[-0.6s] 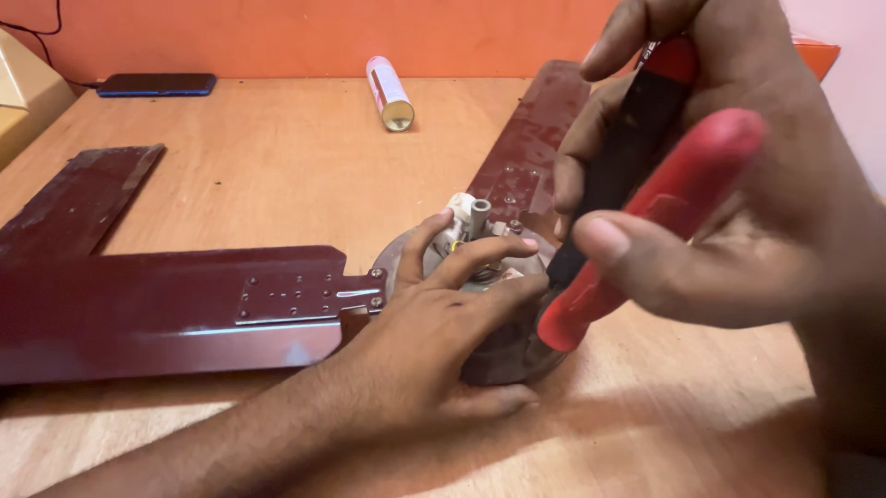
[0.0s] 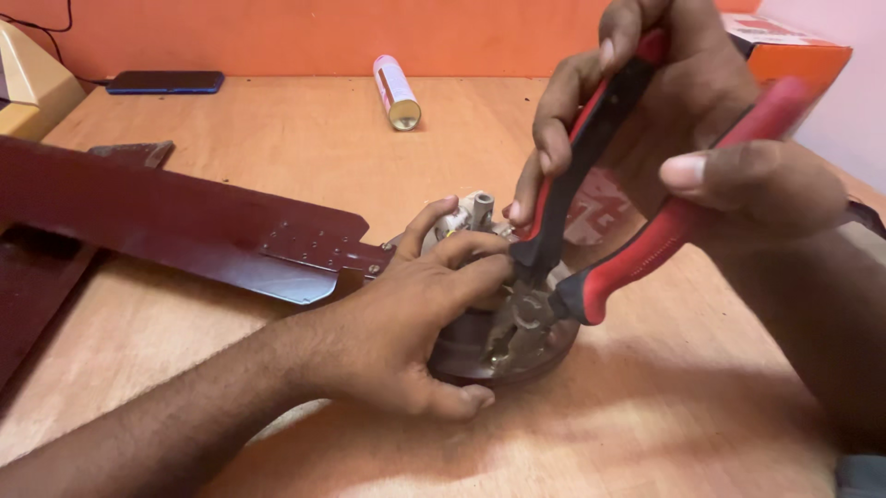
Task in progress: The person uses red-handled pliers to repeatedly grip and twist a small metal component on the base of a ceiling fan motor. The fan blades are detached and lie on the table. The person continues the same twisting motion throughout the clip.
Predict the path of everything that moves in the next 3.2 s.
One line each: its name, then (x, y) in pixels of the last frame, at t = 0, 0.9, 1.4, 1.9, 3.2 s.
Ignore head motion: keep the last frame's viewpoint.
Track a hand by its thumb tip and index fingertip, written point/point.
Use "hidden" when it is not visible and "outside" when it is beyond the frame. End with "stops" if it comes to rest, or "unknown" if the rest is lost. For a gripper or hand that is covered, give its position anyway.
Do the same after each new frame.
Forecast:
red-handled pliers: (595, 235) (721, 164) (662, 220) (640, 243) (722, 231)
ceiling fan motor with two maroon blades: (482, 293) (474, 284) (474, 279) (477, 279) (490, 272)
left hand: (478, 408)/(539, 260) (499, 384)/(539, 314) (502, 354)/(513, 340) (526, 368)/(513, 347) (522, 394)/(544, 308)
right hand: (658, 176)/(616, 55) (726, 113)/(695, 69) (652, 223)/(661, 203) (612, 267)/(649, 252) (638, 477)/(589, 420)

